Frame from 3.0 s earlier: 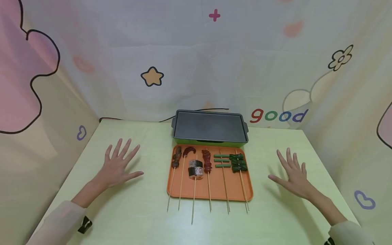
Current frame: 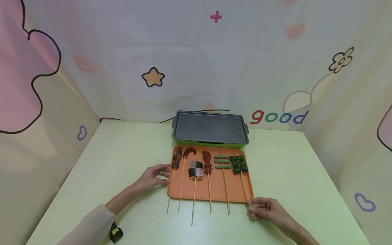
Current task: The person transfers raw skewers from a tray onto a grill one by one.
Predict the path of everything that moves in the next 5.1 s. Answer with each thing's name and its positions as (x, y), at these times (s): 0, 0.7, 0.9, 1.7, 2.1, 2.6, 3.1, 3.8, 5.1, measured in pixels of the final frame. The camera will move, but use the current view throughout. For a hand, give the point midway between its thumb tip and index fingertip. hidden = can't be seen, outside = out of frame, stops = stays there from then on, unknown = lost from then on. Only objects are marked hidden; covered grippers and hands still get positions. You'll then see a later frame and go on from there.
green pepper skewer: (239, 167) (232, 164) (227, 162) (228, 136) (235, 131) (236, 129) stops
left hand: (175, 169) (175, 169) (175, 170) (174, 170) (174, 170) (174, 170) (173, 164) stops
right hand: (247, 201) (251, 200) (248, 198) (239, 169) (241, 160) (239, 156) (239, 156) (242, 173) (230, 204)

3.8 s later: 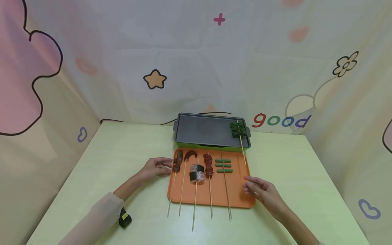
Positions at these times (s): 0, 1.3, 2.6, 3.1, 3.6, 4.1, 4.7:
green bean skewer: (224, 168) (224, 167) (219, 166) (210, 161) (216, 140) (221, 131) (224, 128)
right hand: (244, 177) (232, 209) (235, 207) (231, 204) (226, 182) (225, 167) (225, 159)

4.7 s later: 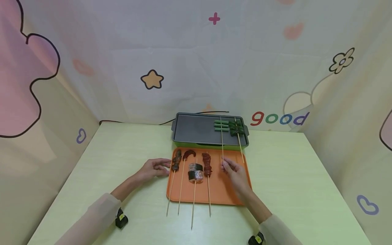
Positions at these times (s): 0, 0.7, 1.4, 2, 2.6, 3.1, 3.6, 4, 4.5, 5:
red meat skewer: (207, 167) (207, 167) (207, 167) (207, 167) (208, 166) (209, 166) (200, 164) (195, 160) (188, 157) (195, 138)
right hand: (223, 157) (223, 169) (218, 203) (213, 205) (214, 202) (220, 200) (217, 200) (213, 195) (208, 195) (208, 179)

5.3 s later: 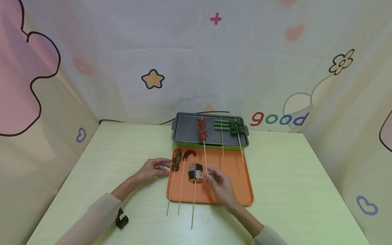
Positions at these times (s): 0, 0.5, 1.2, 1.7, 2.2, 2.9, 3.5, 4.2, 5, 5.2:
red meat skewer: (203, 131) (208, 131) (210, 128) stops
brown meat skewer: (176, 162) (176, 162) (176, 162) (176, 162) (176, 162) (176, 162) (176, 162) (177, 162) (169, 159) (160, 155)
left hand: (174, 164) (174, 164) (173, 164) (174, 164) (173, 164) (173, 176) (175, 193) (176, 195) (169, 192) (164, 187)
right hand: (208, 169) (209, 162) (210, 159) (220, 176) (244, 174) (247, 174) stops

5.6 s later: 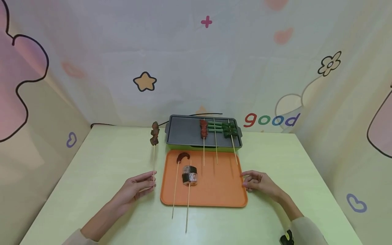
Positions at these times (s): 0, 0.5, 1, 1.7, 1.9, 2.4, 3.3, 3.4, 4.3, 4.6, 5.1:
brown meat skewer: (155, 135) (172, 128) stops
curved red sausage skewer: (182, 155) (182, 155) (182, 155) (182, 155) (182, 155) (182, 155) (182, 155) (182, 155) (182, 155) (185, 155) (188, 148)
left hand: (161, 173) (172, 158) (175, 154) (174, 152) (173, 153) (171, 171) (176, 199) (177, 199) (176, 199) stops

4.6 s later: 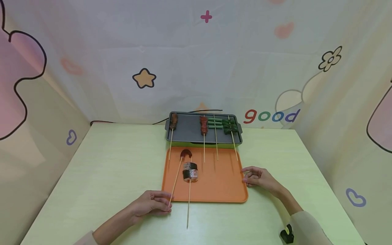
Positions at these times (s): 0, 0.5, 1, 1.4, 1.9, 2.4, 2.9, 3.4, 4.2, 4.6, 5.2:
curved red sausage skewer: (185, 152) (188, 145) (186, 124) (186, 116) stops
silver and black fish skewer: (190, 173) (190, 173) (190, 173) (190, 173) (190, 173) (190, 173) (190, 173) (190, 173) (191, 173) (190, 171) (191, 164)
left hand: (175, 196) (174, 194) (182, 177) (187, 162) (186, 158) (185, 156) (183, 159) (184, 192) (190, 206) (190, 204) (188, 198)

